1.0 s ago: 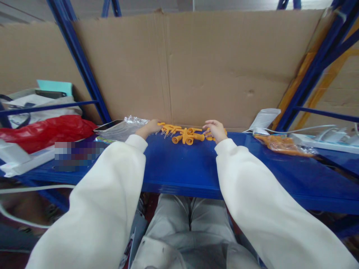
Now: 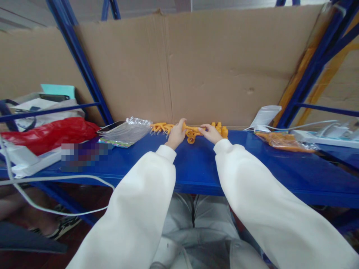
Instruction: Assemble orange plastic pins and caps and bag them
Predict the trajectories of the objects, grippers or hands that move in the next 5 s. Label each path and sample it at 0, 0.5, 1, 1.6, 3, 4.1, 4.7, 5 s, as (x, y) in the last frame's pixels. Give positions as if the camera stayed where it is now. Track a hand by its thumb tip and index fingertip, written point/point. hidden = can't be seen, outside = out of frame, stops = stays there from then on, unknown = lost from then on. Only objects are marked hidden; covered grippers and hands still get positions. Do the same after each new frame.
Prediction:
orange plastic cap: (198, 130) (198, 127) (197, 128) (197, 130) (200, 131) (207, 133) (217, 128) (224, 130)
left hand: (184, 130)/(186, 120) (183, 129)/(183, 119) (183, 132)/(180, 122) (182, 133)/(181, 121) (183, 132)/(183, 122) (181, 132)/(180, 122) stops
right hand: (196, 128)/(196, 127) (198, 124)/(201, 128) (198, 131)/(197, 125) (197, 126)/(198, 125) (203, 135)/(199, 129) (208, 136)/(203, 129) (214, 131)/(214, 128) (221, 128)/(221, 127)

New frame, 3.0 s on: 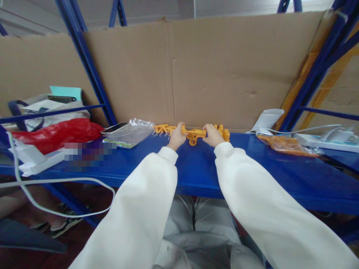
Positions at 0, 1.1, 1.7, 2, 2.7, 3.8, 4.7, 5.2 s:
orange plastic cap: (202, 134) (208, 135) (218, 131) (226, 132) (232, 139) (228, 131) (224, 129) hidden
right hand: (205, 137)/(201, 131) (209, 138)/(204, 132) (216, 133)/(216, 131) (223, 131)/(222, 130) (234, 135)/(232, 132) (227, 133)/(226, 127) unknown

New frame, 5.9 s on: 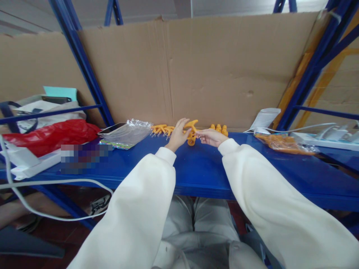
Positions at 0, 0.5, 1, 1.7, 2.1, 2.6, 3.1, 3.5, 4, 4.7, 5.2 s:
orange T-handle pin: (192, 124) (199, 123) (198, 125) (188, 123) (170, 129) (165, 129) (162, 127) (163, 127) hidden hidden hidden
orange T-handle pin: hidden hidden hidden hidden (182, 136) (182, 136) (182, 136) (182, 136) (183, 135) (183, 128) (188, 129)
orange plastic cap: hidden hidden hidden hidden (176, 139) (176, 139) (176, 139) (175, 139) (179, 135) (186, 129) (192, 129)
left hand: (189, 129)/(190, 120) (200, 137)/(199, 138) (202, 136)/(199, 137) (190, 132)/(188, 132) (176, 136)/(176, 136) (171, 134)/(173, 134) (167, 131)/(169, 130) (178, 136)/(178, 136) (187, 136)/(186, 134) (189, 126)/(185, 128) (194, 130)/(192, 127)
right hand: (193, 131)/(195, 134) (198, 130)/(198, 131) (196, 131)/(197, 132) (198, 134)/(197, 134) (194, 142)/(195, 141) (194, 143)/(193, 143) (193, 143)/(192, 143) (194, 144)/(191, 144) (193, 142)/(193, 141) (192, 128)/(189, 130) (195, 121)/(184, 127)

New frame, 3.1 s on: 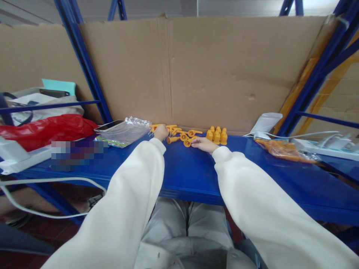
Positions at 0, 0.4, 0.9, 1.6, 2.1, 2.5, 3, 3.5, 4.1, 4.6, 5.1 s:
orange T-handle pin: (180, 137) (180, 137) (180, 136) (180, 129) (185, 131) (182, 117) (180, 125) (178, 125) stops
orange plastic cap: (172, 140) (172, 140) (175, 136) (182, 130) (188, 131) (193, 127) (196, 129) (194, 127) (196, 129) (195, 132) (199, 130)
left hand: (165, 131)/(167, 131) (176, 137)/(176, 137) (185, 138)/(183, 135) (187, 127)/(183, 129) (192, 131)/(190, 129) (191, 131)/(195, 128) (180, 131)/(184, 122) (179, 129)/(180, 118) (179, 130)/(178, 118) stops
right hand: (191, 145)/(189, 145) (191, 146)/(189, 145) (191, 144)/(191, 143) (189, 129)/(186, 132) (194, 122)/(182, 128) (194, 122)/(188, 123) (193, 130)/(194, 124) (196, 124)/(196, 127) (199, 134)/(195, 127) (193, 128)/(197, 133) (197, 133)/(195, 129)

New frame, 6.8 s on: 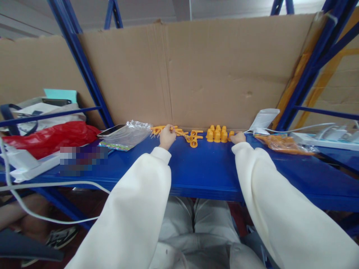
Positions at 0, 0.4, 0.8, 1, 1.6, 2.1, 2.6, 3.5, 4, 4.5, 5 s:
orange T-handle pin: (171, 129) (169, 126) (172, 124) (174, 124) (189, 126) (198, 128) (194, 124) (196, 123) (195, 124) (195, 125) (180, 116)
left hand: (173, 131)/(175, 129) (173, 128)/(171, 122) (176, 124)/(172, 120) (178, 124)/(176, 124) (190, 128)/(188, 123) (197, 138)/(199, 128) (199, 137)/(198, 130) (196, 135)/(196, 135) (196, 140)/(196, 137) (196, 138)/(195, 136) (181, 123)/(180, 122)
right hand: (231, 138)/(231, 134) (229, 136)/(228, 132) (230, 135)/(227, 129) (226, 127)/(222, 123) (192, 132)/(189, 129) (192, 133)/(191, 131) (194, 135)/(193, 131) (190, 137)/(191, 133) (193, 139)/(191, 133) (191, 138)/(193, 133) (199, 139)/(194, 135)

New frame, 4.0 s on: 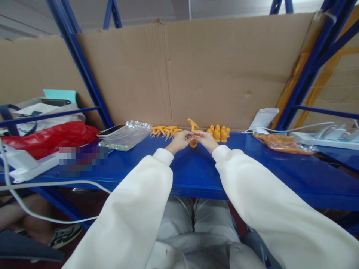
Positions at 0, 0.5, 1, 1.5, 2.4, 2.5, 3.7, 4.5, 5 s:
orange T-handle pin: (193, 124) (193, 125) (179, 116) (170, 129) (176, 128) (176, 128) hidden hidden hidden
orange T-handle pin with cap: (188, 138) (188, 138) (188, 138) (188, 138) (189, 139) (189, 139) (193, 130) stops
left hand: (195, 140)/(194, 137) (194, 138)/(193, 135) (179, 123)/(179, 122) (168, 134)/(172, 133) (185, 141)/(193, 138) (186, 139)/(192, 137) (184, 133)/(189, 127) (182, 133)/(184, 122) (182, 134)/(184, 123)
right hand: (191, 139)/(189, 133) (190, 138)/(191, 133) (198, 139)/(192, 135) (197, 145)/(190, 139) (193, 147)/(188, 140) (193, 146)/(188, 140) (198, 124)/(200, 132) (198, 124)/(202, 134) (197, 127)/(202, 133)

